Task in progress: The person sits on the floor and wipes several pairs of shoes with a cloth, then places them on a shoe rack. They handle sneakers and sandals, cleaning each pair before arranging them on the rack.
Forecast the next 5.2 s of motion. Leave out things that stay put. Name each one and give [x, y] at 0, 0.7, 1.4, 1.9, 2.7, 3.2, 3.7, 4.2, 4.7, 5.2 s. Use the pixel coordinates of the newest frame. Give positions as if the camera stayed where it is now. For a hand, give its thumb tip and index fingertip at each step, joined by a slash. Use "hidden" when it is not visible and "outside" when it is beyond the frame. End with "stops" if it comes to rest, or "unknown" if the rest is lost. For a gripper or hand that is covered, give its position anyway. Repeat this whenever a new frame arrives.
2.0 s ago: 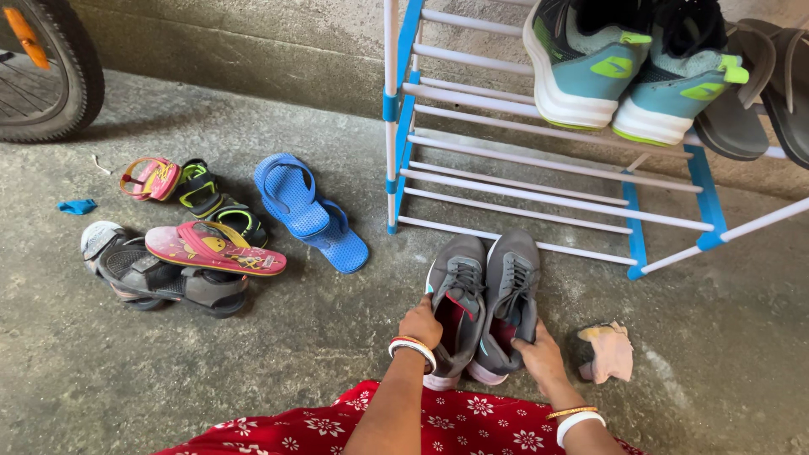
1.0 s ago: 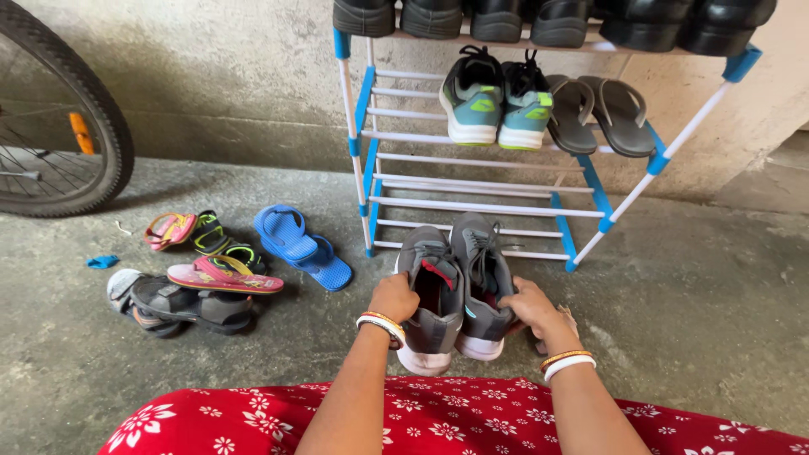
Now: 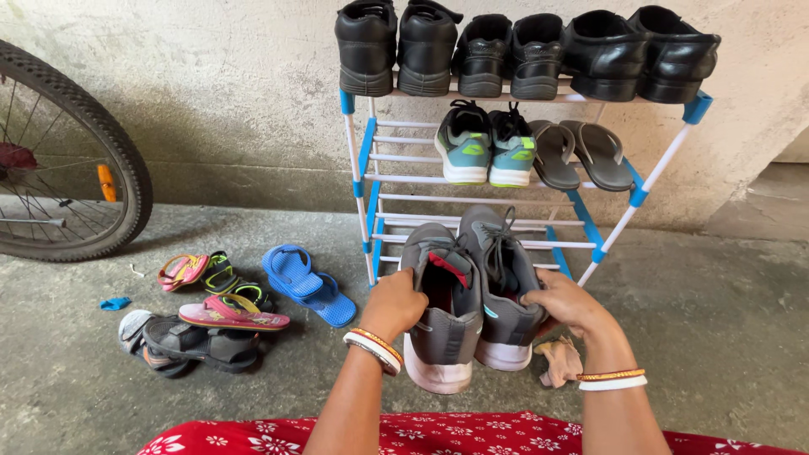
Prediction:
grey sneaker with red lining: [441, 303] [434, 293] [469, 271] [499, 253] [518, 238] [517, 234] [521, 236] [523, 218] stops
grey sneaker with teal stripe: [502, 286] [506, 272] [521, 261] [549, 253] [561, 241] [560, 240] [563, 234] [569, 221] stops
left hand: [417, 296]/[411, 287] [407, 290]/[396, 279] [447, 264]/[440, 252] [478, 248]/[469, 231] [494, 220]/[491, 221] [497, 213]/[496, 212] [509, 214]/[508, 210] [515, 227]/[485, 221] [455, 267]/[425, 260] [378, 279]/[359, 279]
right hand: [525, 297]/[515, 282] [534, 288]/[521, 268] [543, 269]/[535, 255] [571, 246]/[564, 238] [580, 225]/[578, 217] [576, 206]/[580, 196] [579, 189]/[585, 188] [559, 212]/[585, 195] [545, 240]/[561, 204] [442, 288]/[432, 258]

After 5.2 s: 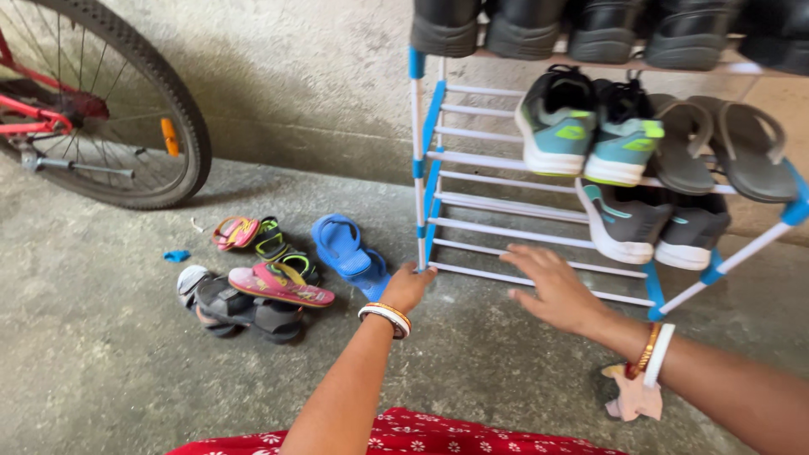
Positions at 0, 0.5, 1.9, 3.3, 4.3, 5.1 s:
pink giraffe flip-flop: [281, 286] [281, 286] [296, 273] [396, 315] stops
black and lime sandal: [297, 265] [297, 265] [319, 252] [490, 298] [491, 287] [491, 287]
black and lime sandal: [268, 238] [268, 238] [268, 238] [268, 238] [268, 238] [306, 226]
left hand: [434, 269]/[411, 264] [363, 273]/[357, 277] [321, 279]/[335, 274] [485, 334]/[481, 313] [308, 239]/[295, 237] [317, 246]/[309, 252]
right hand: [513, 294]/[504, 256] [400, 284]/[398, 270] [328, 267]/[331, 261] [488, 334]/[492, 327] [324, 251]/[319, 237] [330, 253]/[317, 238]

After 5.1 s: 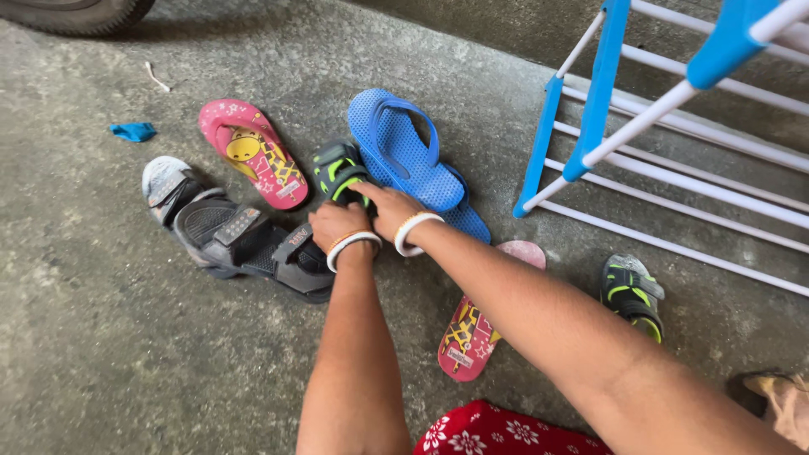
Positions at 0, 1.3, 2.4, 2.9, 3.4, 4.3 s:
black and lime sandal: [632, 297] [632, 297] [615, 312] [661, 326] outside outside
black and lime sandal: [343, 176] [573, 308] [555, 311] [555, 311] [555, 311] hidden
peach cloth: [782, 407] [782, 407] [627, 351] [688, 383] outside hidden
left hand: [355, 203]/[340, 209] [573, 343]/[560, 340] [607, 356]/[595, 312] [669, 351]/[629, 313] outside outside
right hand: [375, 217]/[353, 189] [617, 371]/[619, 347] [611, 357]/[614, 348] [672, 382]/[669, 368] outside unknown

